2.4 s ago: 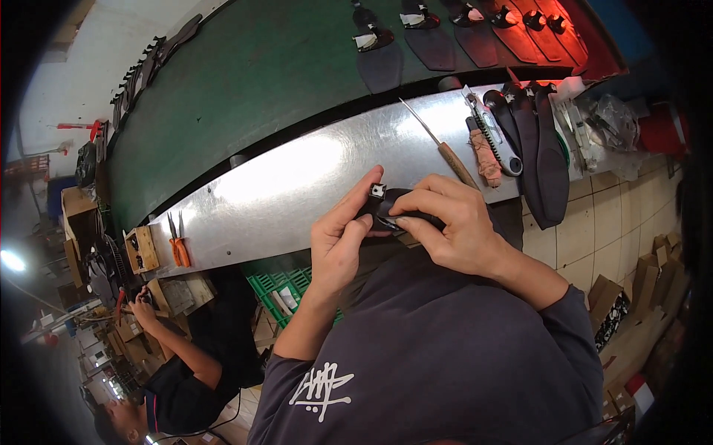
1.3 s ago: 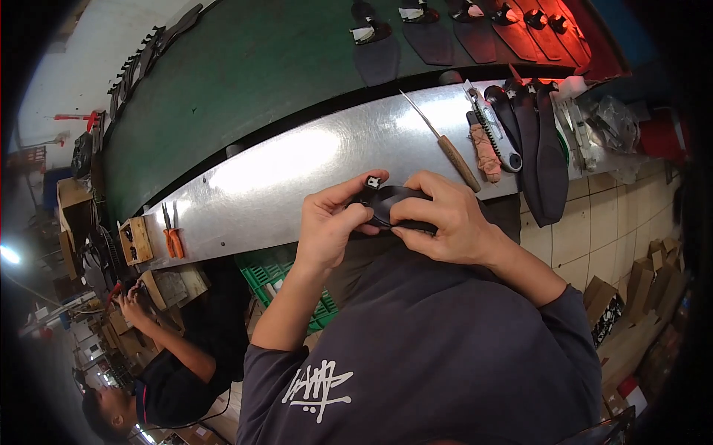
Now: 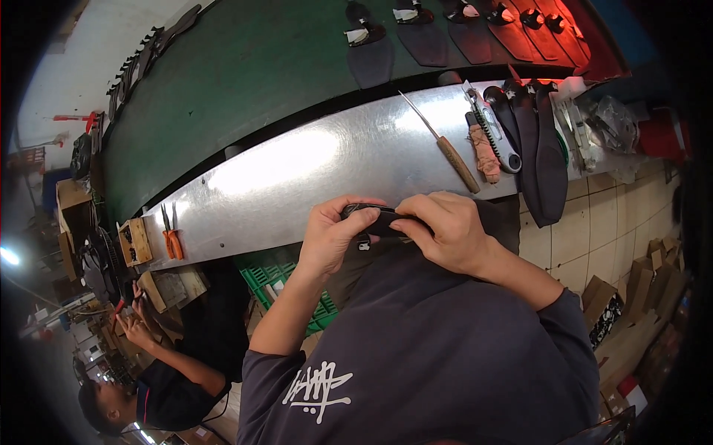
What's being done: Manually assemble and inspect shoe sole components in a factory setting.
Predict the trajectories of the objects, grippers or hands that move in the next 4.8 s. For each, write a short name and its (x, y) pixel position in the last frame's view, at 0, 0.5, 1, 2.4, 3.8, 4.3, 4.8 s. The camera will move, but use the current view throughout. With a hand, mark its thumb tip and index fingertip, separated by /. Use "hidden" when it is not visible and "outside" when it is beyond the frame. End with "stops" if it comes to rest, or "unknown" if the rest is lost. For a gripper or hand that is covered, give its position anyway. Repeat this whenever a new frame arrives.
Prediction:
black shoe sole with heel: (401, 222) (400, 224) (346, 142) (385, 131) (271, 156) (316, 133) (337, 161)
wooden-handled metal tool: (440, 140) (440, 140) (440, 140) (383, 214) (376, 218) (375, 230) (380, 191)
left hand: (374, 211)/(380, 203) (380, 215)/(378, 215) (297, 193)/(305, 181) (330, 175)/(348, 183) (294, 185)/(342, 182) (293, 176)/(356, 183) (339, 179)/(361, 164)
right hand: (401, 224)/(406, 212) (400, 224)/(401, 213) (436, 132)/(435, 103) (397, 218)/(381, 186) (388, 226)/(387, 222) (391, 240)/(393, 238) (377, 229)/(364, 181)

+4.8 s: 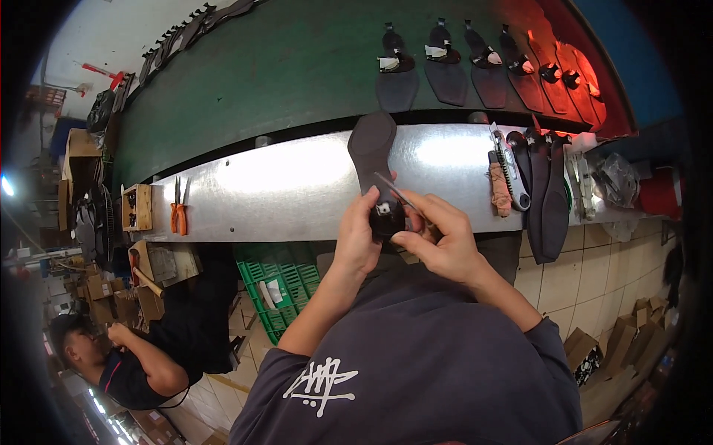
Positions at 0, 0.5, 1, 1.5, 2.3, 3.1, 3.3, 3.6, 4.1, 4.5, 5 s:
black shoe sole with heel: (374, 169) (392, 170) (341, 164) (326, 156) (236, 182) (230, 185) (227, 182) stops
wooden-handled metal tool: (410, 202) (411, 209) (413, 216) (407, 199) (360, 137) (379, 130) (377, 128) (380, 122) (385, 124) (374, 122) (379, 121)
left hand: (370, 187)/(391, 178) (382, 195)/(403, 191) (389, 203)/(375, 161) (389, 213)/(378, 172) (234, 208)/(228, 191) (216, 214)/(221, 204) (218, 212)/(223, 205) (215, 209)/(221, 202) (219, 210)/(223, 203) (214, 208)/(220, 200) (220, 206)/(215, 205)
right hand: (401, 236)/(398, 191) (415, 214)/(410, 193) (422, 225)/(424, 174) (419, 215)/(406, 187) (351, 129)/(337, 130) (369, 114)/(348, 117) (369, 108)/(349, 110) (370, 105)/(350, 106) (373, 111)/(355, 105) (367, 113)/(350, 107) (371, 110)/(355, 104)

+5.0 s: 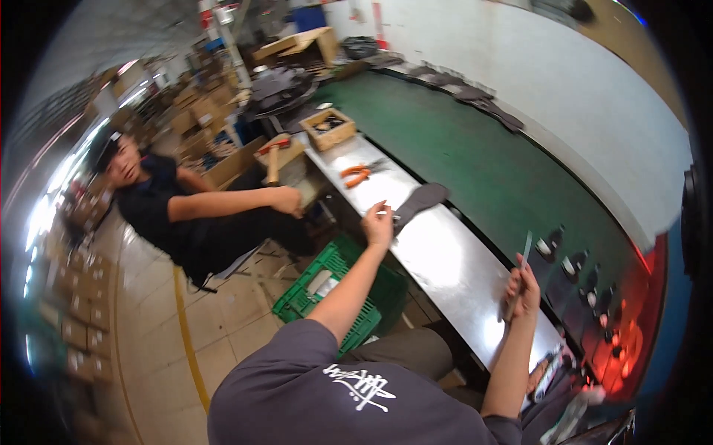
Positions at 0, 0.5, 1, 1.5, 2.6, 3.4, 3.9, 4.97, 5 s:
wooden-handled metal tool: (519, 278) (523, 280) (546, 277) hidden hidden (529, 327) (537, 338) (549, 341) (549, 341)
flat black shoe sole: (539, 257) (539, 257) (539, 257) (539, 257) (539, 257) (539, 257) (539, 257) (551, 340) (549, 338)
black heel with white patch: (545, 248) (545, 248) (545, 248) (545, 248) (545, 248) (541, 244) (538, 250) (507, 312) (505, 312)
left hand: (391, 207)/(387, 202) (336, 189)/(330, 184) (433, 337)/(432, 333) (434, 333)/(432, 329) (426, 326)/(422, 323) (548, 254)/(543, 241) (542, 261)/(542, 248) (506, 303)/(519, 297) (504, 303)/(516, 297)
right hand: (524, 269)/(519, 256) (531, 265)/(523, 257) (560, 269)/(556, 261) (606, 391)/(597, 400) (558, 313)/(554, 302) (525, 333)/(533, 319) (529, 343)/(545, 327) (544, 343)/(560, 344) (537, 345)/(556, 344)

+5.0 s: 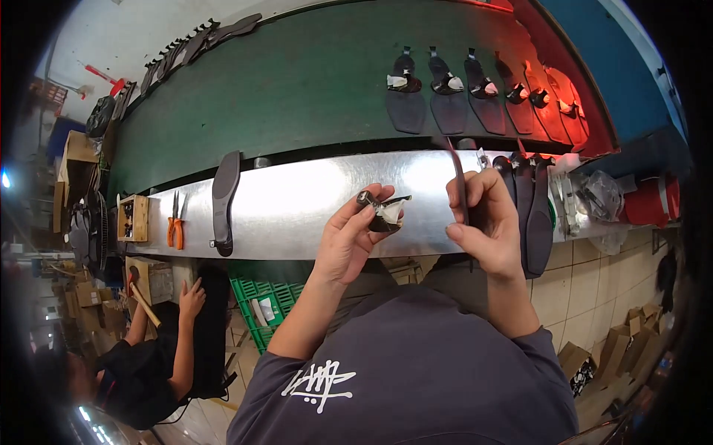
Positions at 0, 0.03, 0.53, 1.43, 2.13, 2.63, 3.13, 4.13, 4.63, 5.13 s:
flat black shoe sole: (460, 195) (456, 194) (428, 216) (422, 250) (420, 249) (422, 261) (426, 261) (434, 253) (425, 263) (422, 257)
black heel with white patch: (382, 214) (381, 215) (385, 217) (381, 234) (383, 233) (383, 244) (390, 246) (387, 242) (390, 247) (387, 239)
left hand: (371, 211)/(379, 185) (369, 212)/(377, 187) (372, 223)/(375, 200) (373, 246)/(373, 221) (375, 244)/(375, 220) (375, 255)/(381, 230) (369, 260)/(386, 235) (379, 253)/(389, 224) (380, 253)/(392, 228) (375, 227)/(386, 208)
right hand: (450, 228)/(474, 203) (445, 234)/(469, 207) (432, 220)/(423, 204) (426, 261)/(417, 230) (425, 258)/(416, 227) (423, 264)/(409, 235) (418, 262)/(408, 235) (413, 263)/(404, 255) (413, 271)/(411, 258) (411, 271)/(408, 255)

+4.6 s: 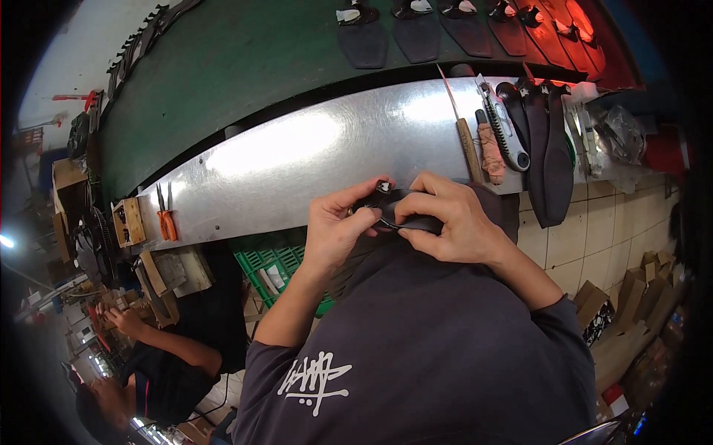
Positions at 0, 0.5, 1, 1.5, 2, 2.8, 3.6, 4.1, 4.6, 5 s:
wooden-handled metal tool: (460, 120) (460, 120) (460, 120) (460, 120) (460, 120) (439, 115) (375, 193) (366, 213) (369, 207) (351, 240)
flat black shoe sole: (429, 214) (422, 209) (412, 214) (416, 219) (407, 218) (322, 135) (365, 135) (378, 128) (391, 132) (336, 106)
black heel with white patch: (381, 205) (373, 200) (378, 213) (379, 219) (368, 221) (306, 202) (343, 209) (323, 199) (316, 208) (315, 203)
left hand: (372, 213)/(382, 181) (358, 186)/(371, 159) (365, 198)/(389, 187) (383, 209)/(393, 202) (372, 213)/(382, 206) (297, 187)/(306, 171) (331, 173)/(343, 179) (291, 174)/(331, 175) (274, 175)/(327, 182) (276, 162)/(323, 166)
right hand: (411, 232)/(407, 217) (408, 235)/(401, 218) (409, 218)/(421, 212) (407, 222)/(417, 211) (399, 219)/(401, 209) (445, 128)/(439, 103) (385, 199)/(368, 177) (375, 213)/(363, 187) (385, 209)/(384, 205) (377, 230)/(375, 225)

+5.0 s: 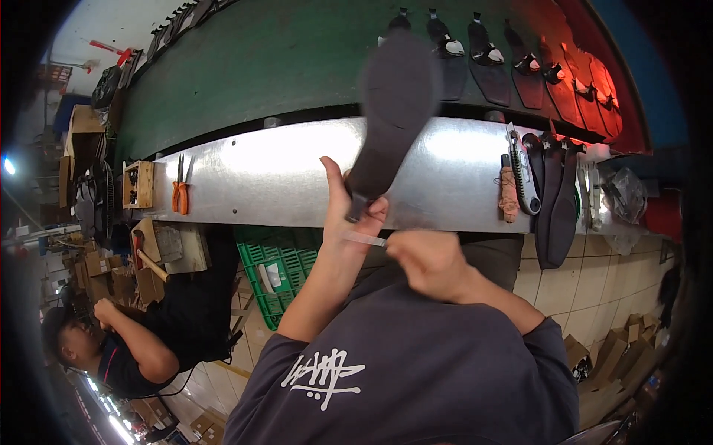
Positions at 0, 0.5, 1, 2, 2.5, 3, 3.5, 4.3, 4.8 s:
wooden-handled metal tool: (385, 243) (397, 220) (375, 257) (472, 137) (488, 164) stops
flat black shoe sole: (390, 122) (361, 153) (356, 145) (220, 149) (220, 149) (220, 149) (220, 149) hidden hidden
black heel with white patch: (358, 204) (371, 212) (365, 200) (208, 196) (208, 196) (208, 196) (208, 196) hidden hidden
flat black shoe sole: (400, 24) (400, 24) (400, 24) (400, 24) (398, 51) (544, 163) (459, 209) (459, 204) (478, 210)
black heel with white patch: (397, 45) (397, 45) (397, 45) (382, 48) (381, 49) (410, 179) (395, 196) (396, 194) (402, 205)
left hand: (318, 160)/(361, 175) (326, 166)/(374, 184) (313, 154)/(362, 169) (393, 45)/(372, 46) (388, 58)/(379, 48) (401, 184)/(407, 161) (386, 201)/(386, 170) (389, 205)/(390, 173) (392, 217)/(400, 186)
right hand: (401, 242)/(401, 236) (404, 226)/(410, 227) (387, 260)/(390, 256) (474, 164)/(472, 138) (485, 166)/(485, 138) (490, 193)/(495, 151) (443, 235)/(450, 180) (445, 230)/(443, 190) (446, 233)/(441, 193)

